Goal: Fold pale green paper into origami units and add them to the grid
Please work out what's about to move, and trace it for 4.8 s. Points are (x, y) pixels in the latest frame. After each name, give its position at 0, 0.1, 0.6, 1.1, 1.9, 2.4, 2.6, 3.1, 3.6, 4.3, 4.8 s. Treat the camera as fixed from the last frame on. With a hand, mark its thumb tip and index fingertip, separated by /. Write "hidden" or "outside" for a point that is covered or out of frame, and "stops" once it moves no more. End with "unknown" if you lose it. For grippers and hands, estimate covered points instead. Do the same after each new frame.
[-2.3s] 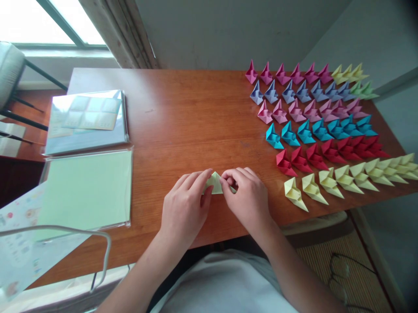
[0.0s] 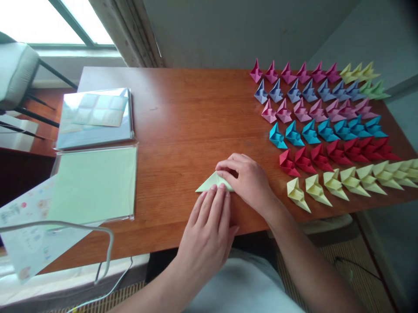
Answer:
pale green folded origami paper: (215, 182) (215, 181) (215, 180) (215, 180) (217, 180) (217, 183) (218, 183) (221, 174) (226, 177) (214, 171) (214, 172)
left hand: (234, 225)/(229, 195) (234, 224)/(226, 192) (237, 225)/(227, 190) (244, 229)/(228, 190) (242, 234)/(227, 193) (202, 218)/(192, 185) (203, 203)/(207, 181) (214, 185)/(220, 173) (227, 190)/(230, 168) (223, 186)/(227, 167) (218, 186)/(227, 167)
right hand: (220, 171)/(217, 173) (219, 170)/(217, 173) (219, 170)/(216, 173) (221, 170)/(217, 173) (241, 200)/(231, 186) (238, 198)/(230, 187) (231, 192)/(230, 188) (237, 179)/(228, 175) (237, 174)/(231, 162) (222, 184)/(220, 167) (221, 187)/(218, 169)

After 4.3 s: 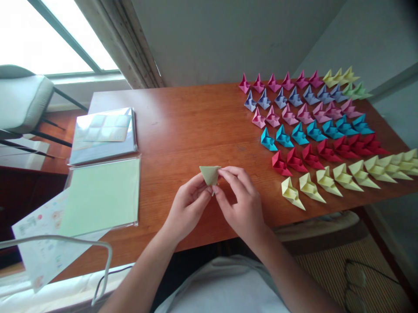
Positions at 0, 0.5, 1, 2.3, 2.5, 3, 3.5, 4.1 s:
pale green folded origami paper: (210, 175) (210, 176) (210, 179) (201, 193) (207, 195) (201, 195) (215, 186) (216, 186)
left hand: (218, 188)/(221, 171) (214, 188)/(221, 171) (218, 192)/(223, 174) (201, 194)/(207, 183) (204, 194)/(208, 182) (201, 194)/(206, 182) (214, 191)/(206, 162) (211, 188)/(217, 178)
right hand: (218, 187)/(215, 171) (217, 189)/(213, 173) (217, 192)/(214, 177) (216, 204)/(203, 188) (221, 197)/(207, 187) (214, 202)/(200, 193) (230, 185)/(217, 180) (232, 186)/(217, 180)

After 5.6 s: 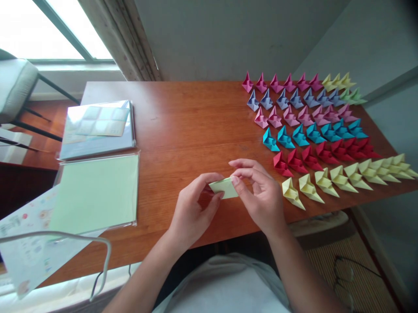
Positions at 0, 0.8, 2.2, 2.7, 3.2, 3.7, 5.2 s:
pale green folded origami paper: (224, 188) (220, 182) (230, 193) (224, 183) (219, 178) (222, 185) (220, 190)
left hand: (219, 194)/(223, 181) (225, 190)/(218, 176) (230, 200)/(227, 203) (226, 192)/(219, 197) (224, 188)/(220, 188) (230, 198)/(226, 196) (218, 185)/(218, 189)
right hand: (233, 178)/(231, 179) (229, 179)/(226, 182) (221, 180)/(222, 187) (249, 163)/(242, 155) (231, 180)/(228, 186) (230, 176)/(224, 179) (224, 183)/(222, 190)

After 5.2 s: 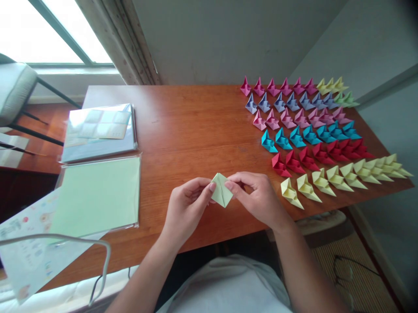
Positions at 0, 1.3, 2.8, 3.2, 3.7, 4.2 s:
left hand: (219, 186)/(219, 190) (221, 199)/(224, 197) (214, 208)/(220, 203) (207, 205)/(209, 202) (212, 204)/(216, 201) (214, 204)/(221, 201)
right hand: (225, 184)/(223, 190) (228, 191)/(224, 189) (229, 202)/(223, 204) (229, 202)/(222, 203) (228, 200)/(221, 202) (232, 201)/(227, 195)

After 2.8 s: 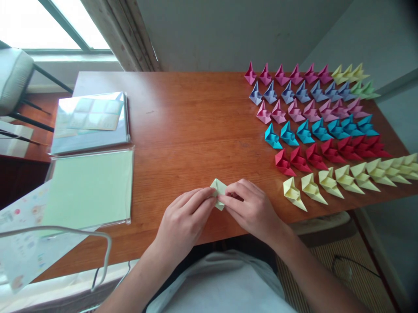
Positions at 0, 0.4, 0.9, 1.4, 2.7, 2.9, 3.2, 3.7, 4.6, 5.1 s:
left hand: (210, 206)/(216, 202) (202, 203)/(204, 201) (208, 202)/(212, 199) (210, 202)/(217, 199) (213, 190)/(215, 188) (213, 189)/(216, 184) (213, 188)/(217, 184) (212, 187)/(217, 182) (212, 185)/(214, 181) (211, 185)/(213, 183)
right hand: (225, 201)/(219, 202) (226, 200)/(218, 201) (225, 199)/(218, 201) (229, 200)/(224, 193) (225, 188)/(225, 191) (224, 186)/(224, 191) (222, 184)/(225, 188) (222, 182)/(224, 187) (219, 179)/(217, 177) (217, 177)/(214, 180)

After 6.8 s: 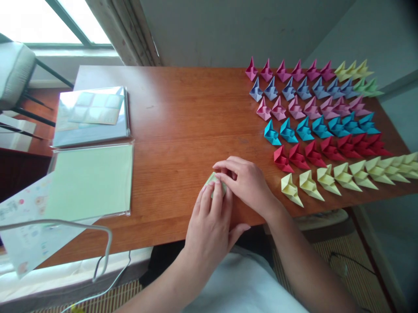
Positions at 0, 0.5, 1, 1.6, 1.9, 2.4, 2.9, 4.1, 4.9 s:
pale green folded origami paper: (214, 182) (216, 181) (216, 187) (216, 188) (217, 190) (216, 186) (218, 189) (211, 187) (211, 182)
left hand: (249, 224)/(228, 187) (235, 219)/(223, 188) (209, 214)/(209, 191) (204, 219)/(208, 190) (204, 218)/(210, 190) (204, 211)/(207, 188) (219, 195)/(216, 198) (205, 198)/(210, 195) (204, 185)/(208, 180)
right hand: (218, 173)/(214, 171) (238, 196)/(224, 183) (237, 196)/(226, 184) (241, 197)/(226, 185) (233, 193)/(229, 186) (226, 188)/(226, 187) (223, 195)/(226, 171) (221, 190)/(214, 189) (218, 182)/(219, 188)

